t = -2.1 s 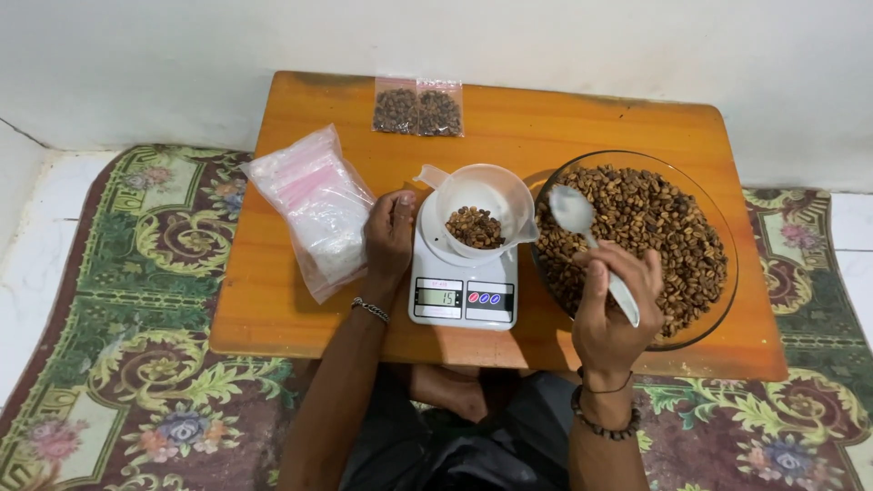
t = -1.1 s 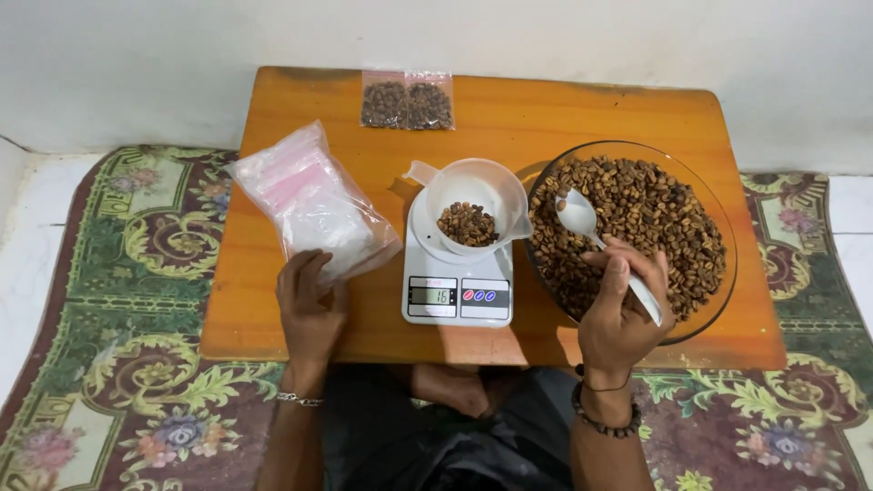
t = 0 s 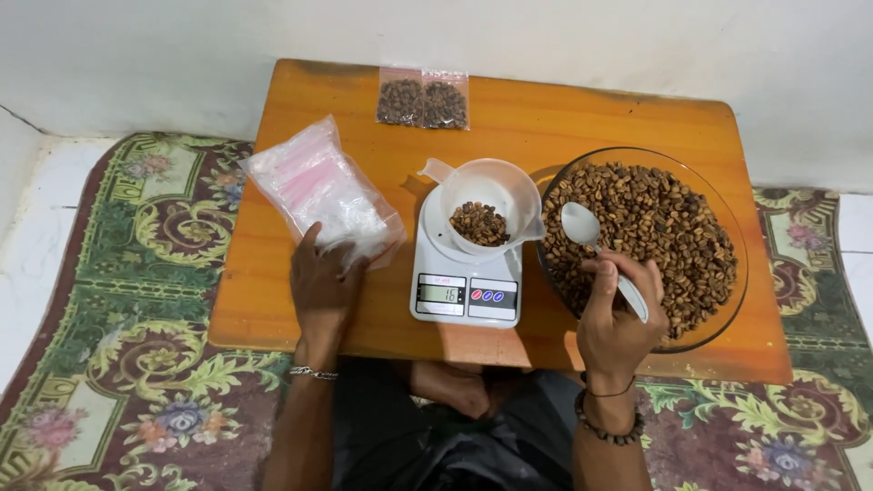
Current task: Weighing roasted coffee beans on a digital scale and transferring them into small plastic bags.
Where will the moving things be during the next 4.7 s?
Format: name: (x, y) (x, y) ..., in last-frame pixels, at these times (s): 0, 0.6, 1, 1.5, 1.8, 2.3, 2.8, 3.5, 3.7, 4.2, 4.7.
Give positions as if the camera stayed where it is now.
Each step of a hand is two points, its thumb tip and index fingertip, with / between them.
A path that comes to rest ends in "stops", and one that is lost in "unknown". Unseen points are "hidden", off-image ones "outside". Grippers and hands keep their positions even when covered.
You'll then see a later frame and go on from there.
metal spoon: (603, 258) (602, 255) (590, 252) (578, 244) stops
small clear zip bag: hidden hidden (380, 281) (423, 302) (444, 336) (446, 332) (468, 319) (495, 339) (491, 342) (480, 341) (489, 370)
left hand: (366, 257)/(351, 248) (351, 259)/(343, 258) (322, 260)/(326, 262) (374, 298)/(377, 288) (396, 314)/(400, 309) (403, 326)/(406, 321) (422, 326)/(426, 319) (487, 361)/(497, 322) (475, 355)/(477, 342) (473, 368)/(478, 352) (475, 391)/(473, 382)
right hand: (619, 259)/(599, 250) (607, 255)/(592, 249) (575, 256)/(583, 245) (518, 351)/(522, 335) (491, 334)/(463, 322) (475, 359)/(452, 340) (518, 329)/(501, 322) (492, 351)/(507, 364) (486, 356)/(495, 362) (500, 339)/(495, 333) (534, 275)/(543, 260)

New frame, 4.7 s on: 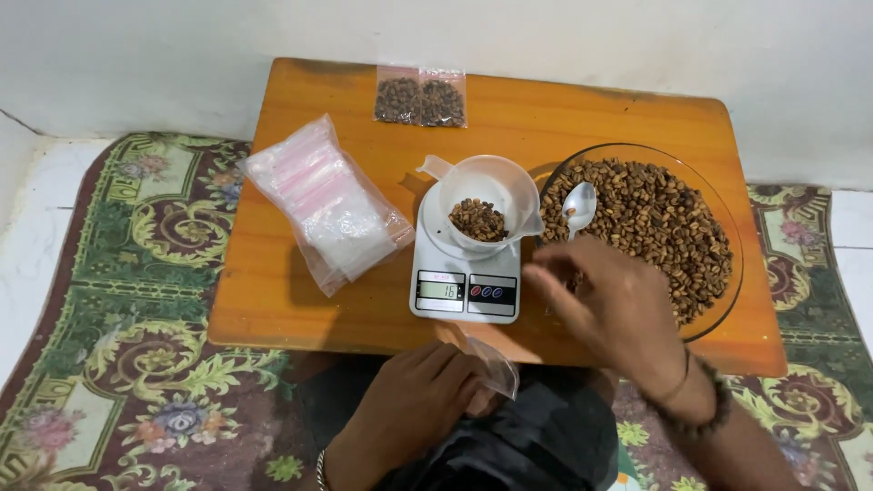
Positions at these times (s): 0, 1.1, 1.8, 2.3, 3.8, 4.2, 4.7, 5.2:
clear plastic measuring cup: (487, 203) (514, 228) (515, 227) (512, 231) (510, 238) (503, 265) (513, 170) (482, 203)
small clear zip bag: (488, 368) (500, 309) (499, 306) (498, 309) (498, 304) (485, 299) (468, 293) (460, 300)
left hand: (474, 389)/(472, 380) (487, 318)/(481, 310) (489, 316)/(483, 310) (487, 314)/(482, 302) (488, 305)/(484, 301) (468, 319)/(465, 291) (463, 315)/(458, 304) (459, 328)/(450, 319)
right hand: (532, 273)/(541, 258) (557, 248)/(583, 233) (561, 264)/(585, 270) (560, 276)/(580, 280) (568, 275)/(577, 296) (537, 288)/(572, 312) (572, 180)/(585, 145) (524, 198)/(522, 179)

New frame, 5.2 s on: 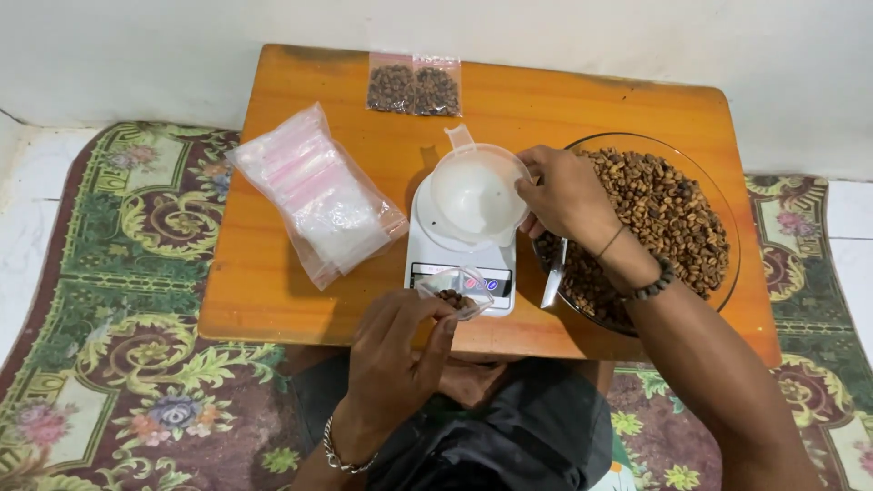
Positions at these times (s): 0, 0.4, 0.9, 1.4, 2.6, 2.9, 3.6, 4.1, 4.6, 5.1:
small clear zip bag: (456, 293) (464, 288) (470, 299) (482, 320) (485, 335) (494, 336) (506, 348) (370, 202) (421, 119) (476, 89)
left hand: (454, 321)/(445, 313) (457, 316)/(452, 305) (468, 316)/(456, 295) (480, 335)/(466, 268) (485, 346)/(485, 295) (471, 341)/(461, 289) (494, 394)/(496, 306) (372, 244)/(366, 220) (426, 143)/(419, 140) (464, 93)/(433, 56)
right hand: (522, 188)/(519, 169) (504, 324)/(476, 254) (508, 317)/(499, 302) (521, 324)/(519, 316) (516, 348)/(517, 335) (539, 340)/(541, 333) (560, 358)/(562, 343) (613, 290)/(614, 278) (612, 270)/(618, 256) (599, 267)/(608, 253)

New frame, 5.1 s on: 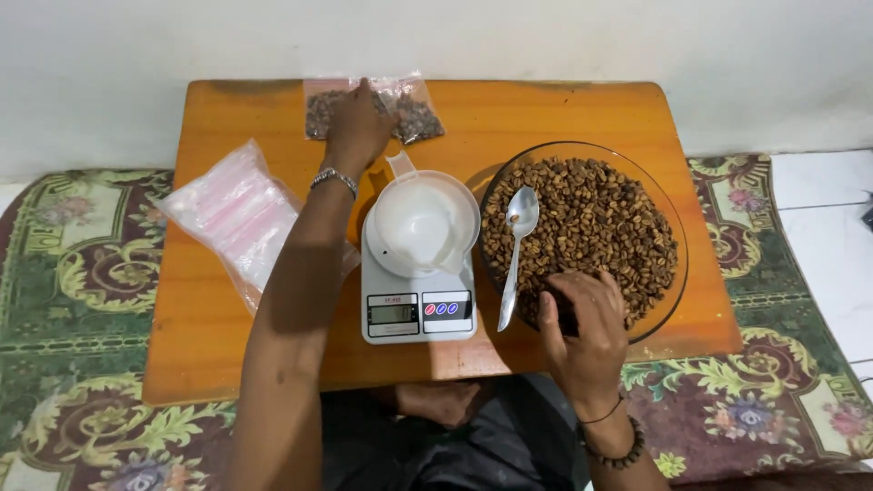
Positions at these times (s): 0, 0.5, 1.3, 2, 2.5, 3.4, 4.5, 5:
metal spoon: (516, 255) (516, 255) (516, 255) (516, 255) (565, 286) (579, 280) (526, 280) (627, 273)
left hand: (398, 118)/(362, 82) (387, 144)/(407, 113) (428, 140)/(420, 99) (408, 166)/(419, 152) (361, 205)/(360, 173) (349, 229)/(352, 196) (338, 212)/(352, 196) (344, 222)/(355, 194)
right hand: (545, 295)/(552, 280) (540, 295)/(545, 284) (538, 299)/(541, 288) (497, 335)/(495, 309) (582, 322)/(575, 312) (583, 282)/(579, 275) (539, 297)/(520, 291) (623, 277)/(620, 274)

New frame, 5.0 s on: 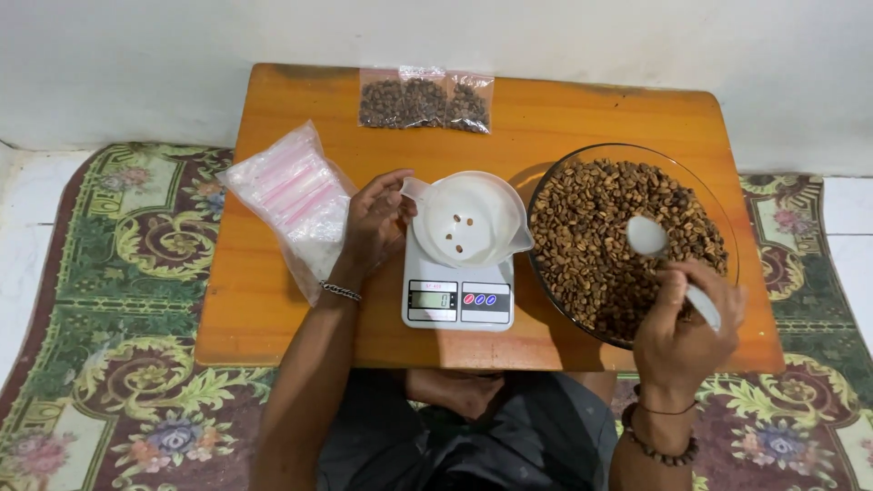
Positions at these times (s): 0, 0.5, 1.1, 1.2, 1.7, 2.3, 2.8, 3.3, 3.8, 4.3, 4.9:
metal spoon: (674, 270) (644, 274) (572, 249) (582, 247) (623, 258) (626, 260) (633, 260) (620, 251) (605, 260) (600, 255) (616, 299)
left hand: (399, 198)/(410, 173) (395, 196)/(402, 178) (382, 183)/(401, 172) (386, 185)/(402, 174) (372, 176)/(400, 168) stops
right hand: (674, 270)/(671, 267) (655, 278)/(651, 272) (592, 258)/(573, 248) (595, 259)/(582, 250) (639, 260)/(620, 254) (644, 262)/(625, 254) (658, 273)/(638, 260) (624, 260)/(612, 247) (621, 261)/(596, 257) (615, 268)/(599, 256) (634, 296)/(616, 301)

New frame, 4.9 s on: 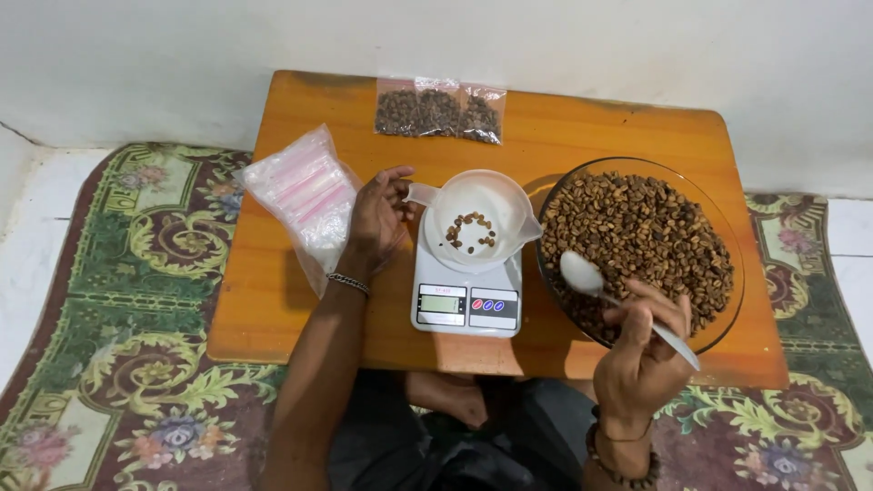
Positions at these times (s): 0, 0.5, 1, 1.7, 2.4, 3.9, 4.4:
metal spoon: (623, 306) (604, 291) (614, 284) (609, 255) (626, 267) (617, 267) (569, 266)
right hand: (642, 302)/(624, 307) (606, 286)/(600, 286) (616, 288)/(611, 282) (613, 265)/(604, 256) (648, 270)/(625, 262) (621, 268)/(616, 260) (566, 288)/(560, 275)

